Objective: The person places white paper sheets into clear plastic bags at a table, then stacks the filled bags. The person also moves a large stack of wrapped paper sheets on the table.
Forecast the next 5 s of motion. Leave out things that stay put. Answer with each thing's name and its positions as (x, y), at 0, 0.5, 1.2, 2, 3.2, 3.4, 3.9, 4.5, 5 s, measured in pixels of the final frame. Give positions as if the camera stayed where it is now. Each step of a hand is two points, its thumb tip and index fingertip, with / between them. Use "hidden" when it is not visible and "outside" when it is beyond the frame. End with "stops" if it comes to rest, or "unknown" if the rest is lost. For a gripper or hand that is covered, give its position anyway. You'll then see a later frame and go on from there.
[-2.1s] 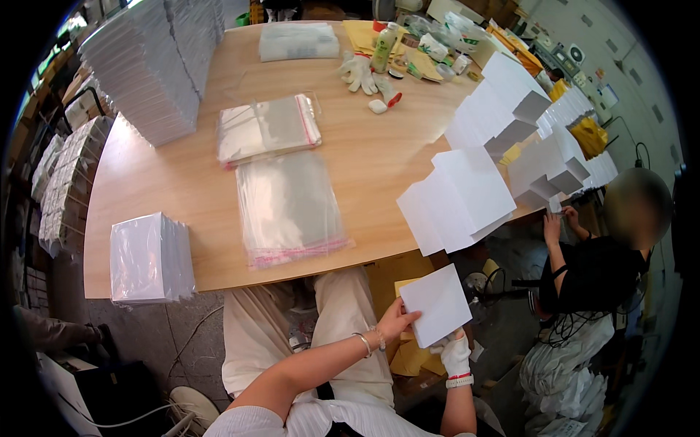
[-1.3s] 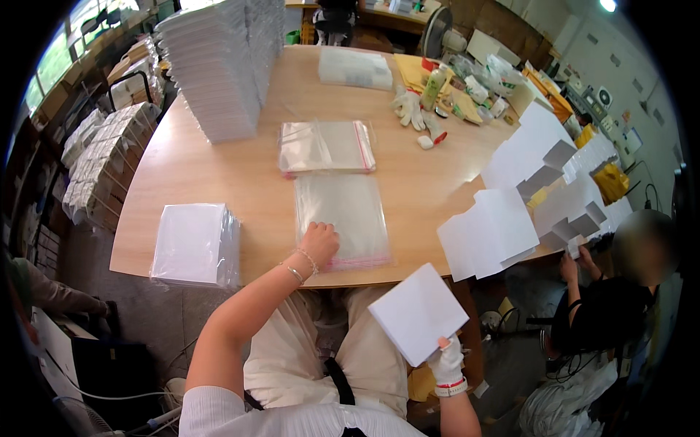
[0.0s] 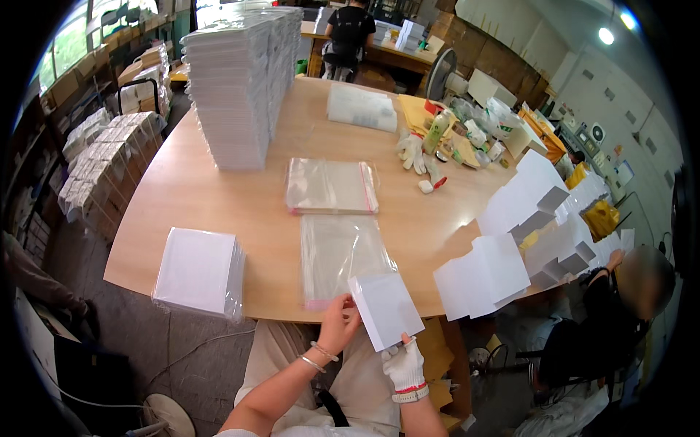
stack of white paper sheets: (387, 309) (371, 335) (362, 331) (358, 323) (366, 338) (365, 334) (362, 321) (356, 298) (353, 300)
clear plastic bag: (359, 260) (356, 284) (358, 302) (355, 315) (362, 331) (362, 329) (362, 324) (355, 310) (351, 311)
left hand: (355, 308)/(354, 302) (357, 358)/(360, 354) (353, 359)/(355, 351) (348, 362)/(352, 356) (340, 350)/(338, 342) (344, 347)/(342, 337) (337, 367)/(340, 366) (326, 355)/(333, 358) (315, 356)/(326, 356)
right hand: (405, 333)/(400, 329) (380, 361)/(374, 357) (371, 361)/(366, 360) (372, 349)/(366, 355) (373, 369)/(372, 365) (373, 365)/(369, 366) (378, 361)/(373, 352) (360, 363)/(358, 362) (445, 345)/(447, 340)

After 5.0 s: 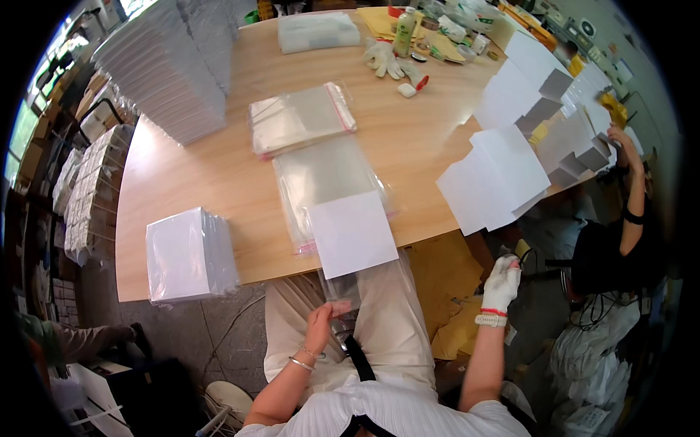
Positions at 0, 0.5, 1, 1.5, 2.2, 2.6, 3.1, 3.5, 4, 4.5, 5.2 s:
stack of white paper sheets: (353, 234) (354, 233) (354, 231) (359, 242) (357, 251) (175, 250) (172, 256) stops
clear plastic bag: (355, 246) (356, 241) (354, 233) (359, 244) (357, 251) (175, 250) (172, 256) stops
stack of white paper sheets: (511, 166) (511, 166) (511, 166) (511, 166) (511, 166) (511, 166) (511, 166) (512, 166) (505, 170) (510, 188) (333, 235)
left hand: (329, 303)/(342, 301) (329, 300)/(335, 290) (317, 274)/(315, 273) (327, 289)/(325, 290) (326, 280)/(322, 275) (153, 285)/(151, 271) (131, 288)/(123, 276) (240, 303)/(244, 292) (482, 146)/(466, 149) (487, 186)/(488, 153) (311, 262)/(299, 241)
right hand: (468, 266)/(469, 259) (405, 272)/(406, 271) (399, 254)/(403, 255) (415, 270)/(413, 269) (397, 260)/(398, 264) (222, 266)/(236, 268) (300, 264)/(304, 267) (538, 199)/(540, 187) (522, 195)/(521, 193) (534, 194)/(532, 170) (362, 245)/(361, 226)

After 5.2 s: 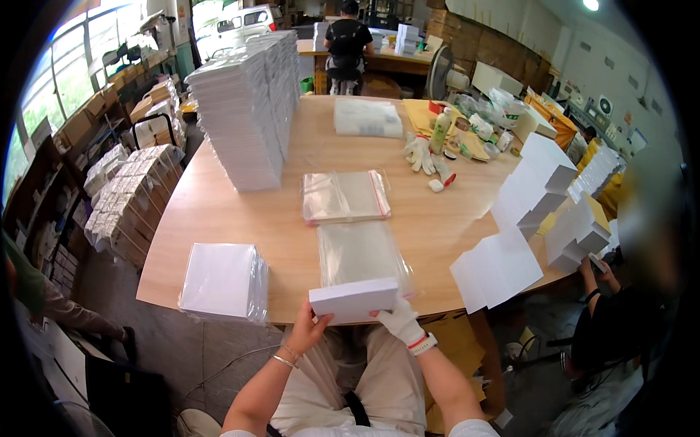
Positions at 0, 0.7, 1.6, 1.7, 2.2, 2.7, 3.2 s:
stack of white paper sheets: (353, 300) (440, 326) (396, 304) (398, 302) (401, 310) (405, 314) (391, 329)
clear plastic bag: (360, 257) (360, 263) (360, 256) (359, 257) (368, 266) (366, 269) (372, 279)
left hand: (332, 317)/(325, 299) (363, 299)/(362, 294) (354, 281)/(347, 290) (357, 280)/(356, 291) (364, 311)/(365, 306) (370, 319)/(368, 316) (380, 345)/(382, 341)
right hand: (378, 311)/(379, 296) (461, 347)/(459, 330) (425, 313)/(421, 312) (425, 312)/(422, 310) (421, 330)/(418, 325) (425, 333)/(423, 330) (406, 353)/(402, 349)

